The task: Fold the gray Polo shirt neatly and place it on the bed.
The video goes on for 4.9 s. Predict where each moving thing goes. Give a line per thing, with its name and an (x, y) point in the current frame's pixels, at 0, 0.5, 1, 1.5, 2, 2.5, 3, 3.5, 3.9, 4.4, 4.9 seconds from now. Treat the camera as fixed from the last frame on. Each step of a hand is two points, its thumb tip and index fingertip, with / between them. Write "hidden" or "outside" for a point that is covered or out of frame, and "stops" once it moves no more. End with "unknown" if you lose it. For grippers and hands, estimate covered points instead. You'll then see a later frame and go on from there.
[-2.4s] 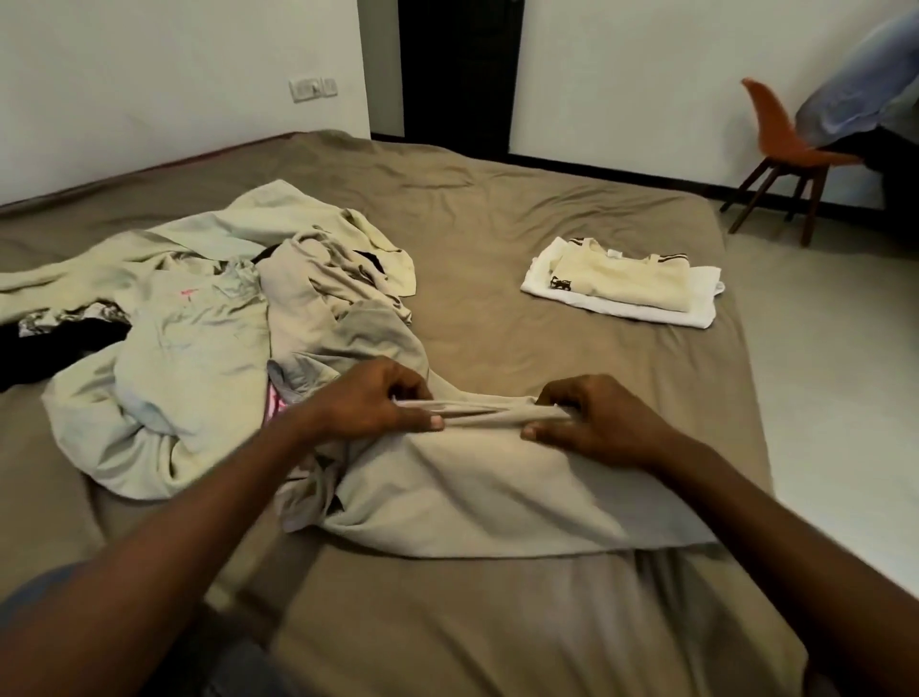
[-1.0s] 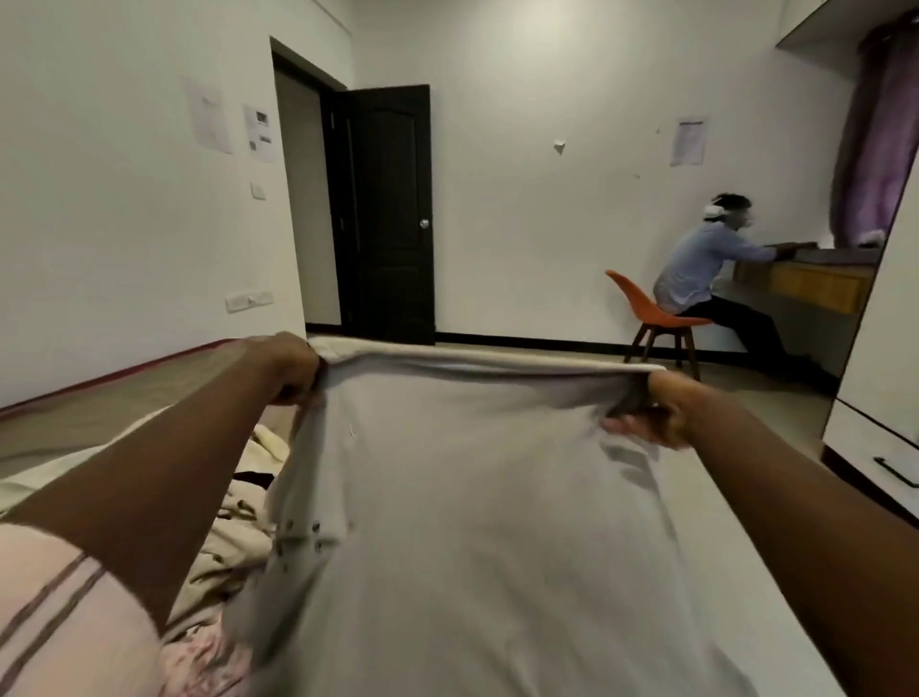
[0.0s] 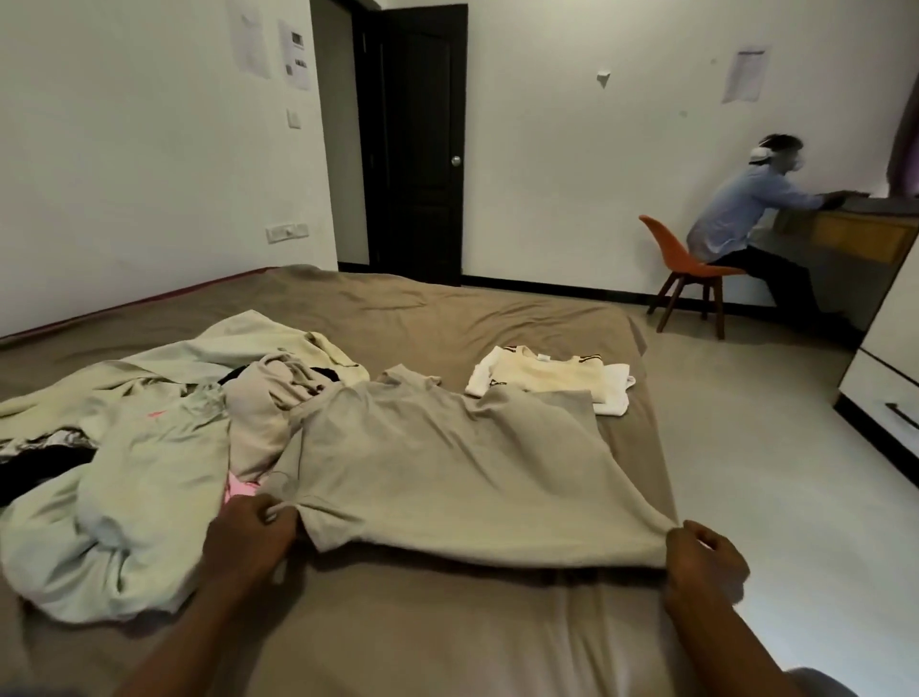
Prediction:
gray polo shirt: (459, 474) (452, 483) (480, 493) (493, 483) (453, 477) (472, 471) (463, 477) (455, 468) (467, 448) (468, 444) (481, 439)
left hand: (290, 513)/(288, 526) (373, 567)/(371, 556) (452, 421)/(459, 418) (447, 390)/(451, 389) (633, 547)/(623, 535) (700, 578)/(693, 572) (471, 586)/(492, 553) (381, 545)/(383, 535) (367, 437)/(378, 435) (398, 423)/(394, 417) (394, 469)/(377, 424)
right hand: (678, 541)/(684, 522) (670, 559)/(685, 535) (595, 410)/(599, 402) (617, 392)/(617, 387) (622, 458)/(638, 468) (635, 436)/(645, 440) (594, 582)/(583, 554) (640, 566)/(627, 562) (635, 461)/(635, 449) (637, 457)/(646, 440) (537, 486)/(540, 466)

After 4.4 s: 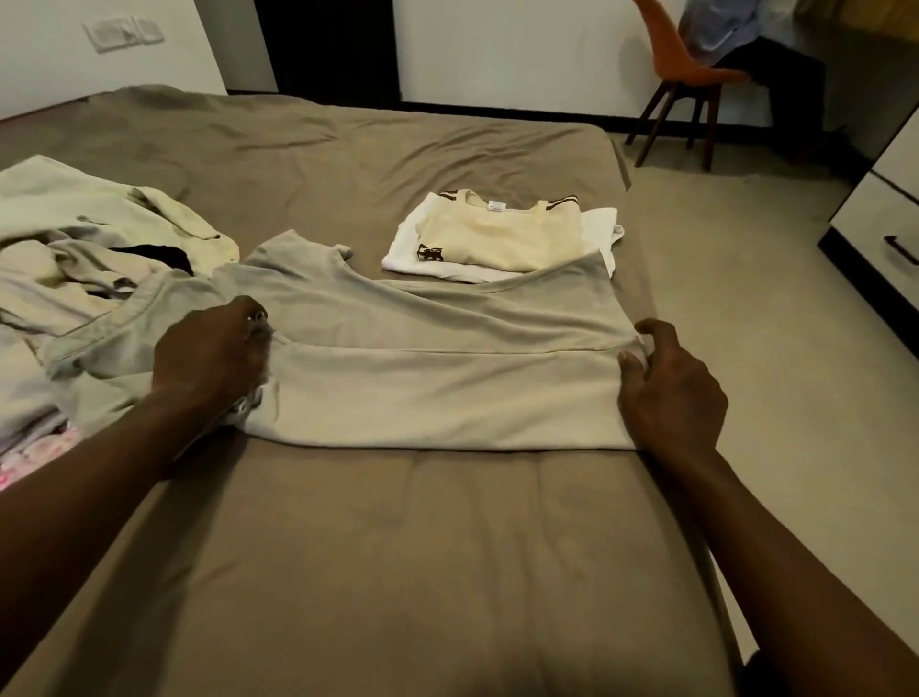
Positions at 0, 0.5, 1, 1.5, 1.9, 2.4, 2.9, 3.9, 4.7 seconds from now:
gray polo shirt: (373, 359) (387, 357) (329, 366) (335, 357) (305, 360) (344, 347) (359, 348) (353, 346) (367, 350)
left hand: (262, 334)/(255, 323) (232, 426)/(198, 348) (55, 399)/(56, 391) (76, 339)/(63, 373) (32, 356)/(10, 363) (111, 373)/(103, 334) (146, 403)/(153, 384) (69, 359)/(50, 354) (60, 362)/(44, 366)
right hand: (629, 357)/(645, 330) (477, 426)/(486, 381) (190, 422)/(208, 377) (187, 280)/(196, 308) (140, 274)/(185, 278) (204, 325)/(215, 320) (213, 330)/(241, 336) (224, 269)/(239, 253) (266, 287)/(311, 298)

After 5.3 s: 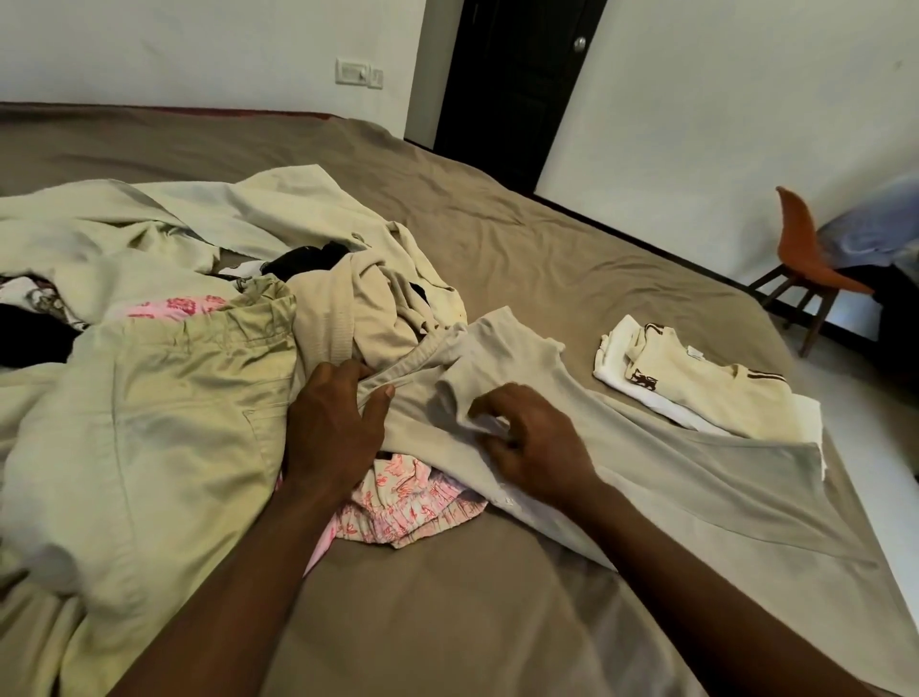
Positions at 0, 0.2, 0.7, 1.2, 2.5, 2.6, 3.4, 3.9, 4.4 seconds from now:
gray polo shirt: (632, 474) (620, 471) (625, 483) (623, 476) (597, 481) (599, 485) (589, 482) (630, 478) (622, 490)
left hand: (386, 384)/(364, 382) (387, 386)/(366, 380) (490, 458)/(460, 416) (613, 498)/(554, 473) (629, 396)/(623, 392) (628, 401)/(626, 395) (589, 387)/(593, 388) (607, 372)/(610, 368) (585, 468)/(600, 454)
right hand: (483, 434)/(476, 417) (469, 452)/(474, 405) (511, 502)/(523, 440) (700, 552)/(662, 496) (809, 451)/(808, 450) (808, 452)/(808, 451) (813, 441)/(805, 457) (885, 443)/(882, 446) (857, 540)/(852, 541)

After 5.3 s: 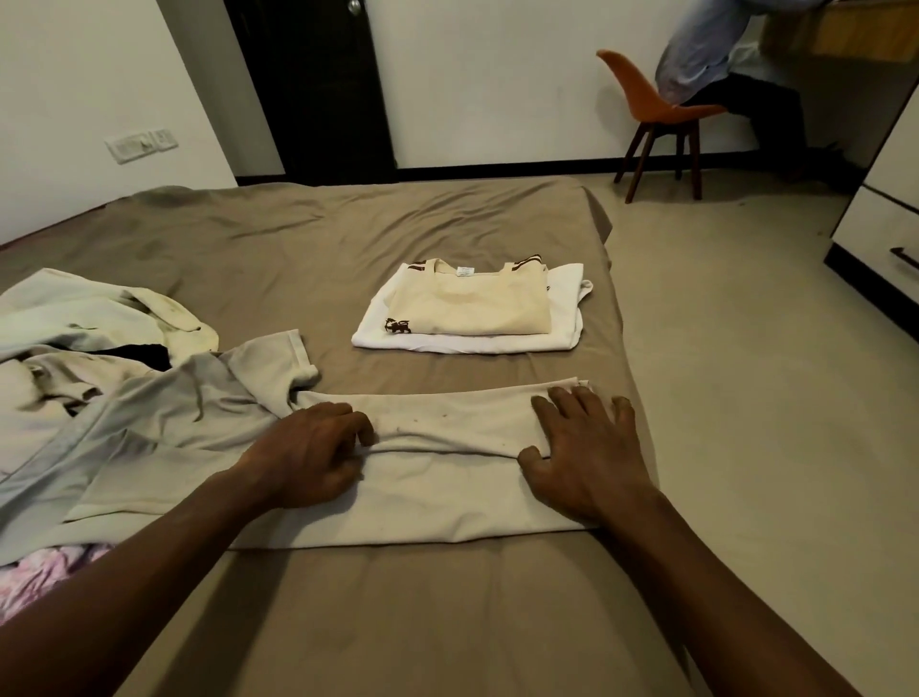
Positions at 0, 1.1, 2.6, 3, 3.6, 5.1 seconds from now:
gray polo shirt: (330, 460) (314, 465) (295, 473) (296, 467) (307, 475) (323, 476)
left hand: (354, 463)/(364, 446) (76, 407)/(112, 420) (130, 377)/(130, 390) (137, 400)/(133, 390) (267, 444)/(281, 411) (453, 523)/(413, 456)
right hand: (528, 445)/(538, 402) (290, 442)/(315, 410) (110, 454)/(126, 460) (78, 473)/(105, 452) (463, 468)/(457, 428) (542, 421)/(593, 410)

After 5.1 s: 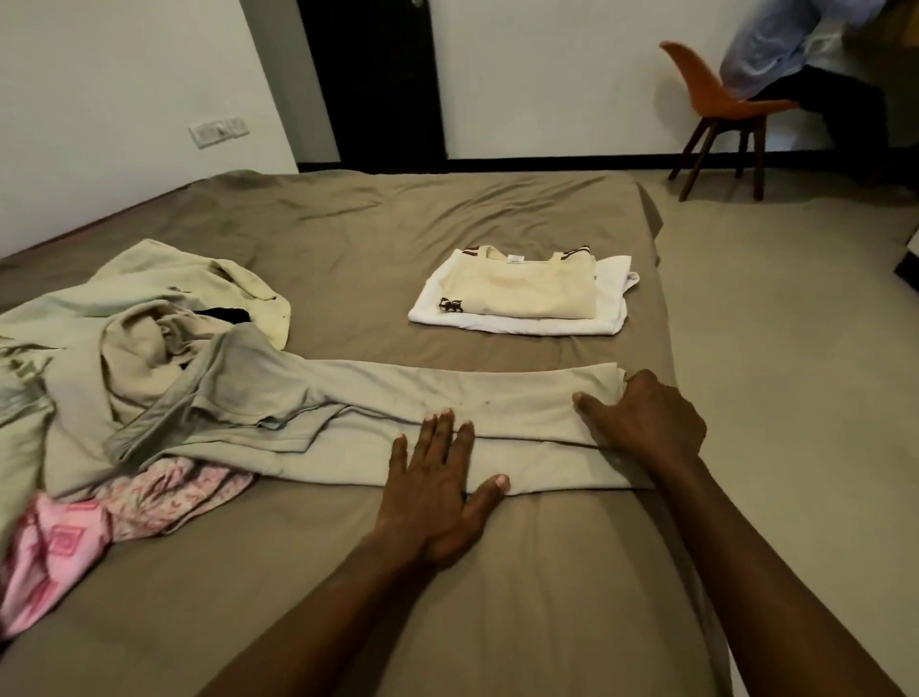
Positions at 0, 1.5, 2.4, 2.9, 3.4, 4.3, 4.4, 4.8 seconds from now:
gray polo shirt: (388, 424) (313, 411) (440, 449) (386, 440) (395, 439) (381, 421) (351, 413) (342, 427)
left hand: (498, 473)/(464, 416) (342, 455)/(332, 430) (435, 521)/(428, 456) (405, 501)/(392, 459) (408, 466)/(392, 435) (406, 400)/(405, 400) (341, 389)/(342, 384) (315, 405)/(284, 387)
right hand: (583, 394)/(632, 389) (451, 398)/(493, 393) (661, 462)/(669, 455) (401, 413)/(425, 415) (493, 453)/(543, 407) (504, 407)/(479, 412) (475, 419)/(460, 424) (466, 444)/(457, 437)

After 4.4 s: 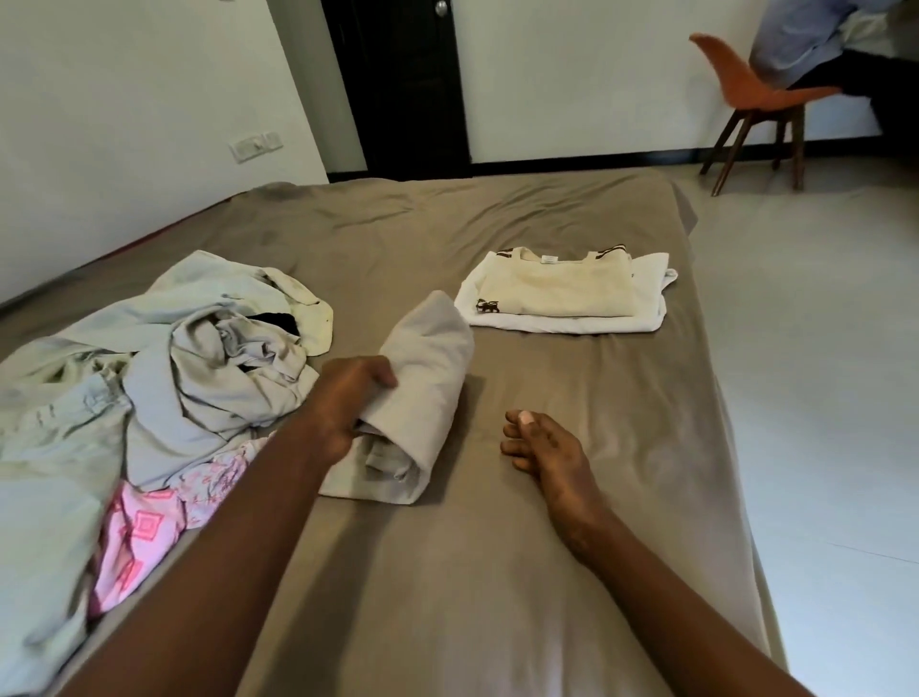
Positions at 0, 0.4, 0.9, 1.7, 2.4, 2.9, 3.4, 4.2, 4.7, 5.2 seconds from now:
gray polo shirt: (402, 410) (389, 424) (387, 411) (437, 533) (393, 517) (385, 507) (390, 507) (389, 506) (388, 504) (382, 502)
left hand: (392, 387)/(393, 382) (365, 402)/(334, 386) (451, 433)/(408, 369) (390, 541)/(412, 512) (347, 565)/(344, 605) (364, 568)/(373, 562) (388, 552)/(396, 541) (408, 543)/(383, 556) (400, 549)/(395, 555) (381, 546)/(390, 550)
right hand: (521, 415)/(505, 420) (510, 440)/(502, 433) (514, 441)/(505, 435) (472, 478)/(477, 495) (438, 447)/(426, 413) (393, 558)/(422, 555) (412, 561)/(423, 562) (404, 574)/(430, 561) (403, 573)/(426, 544) (394, 529)/(430, 521)

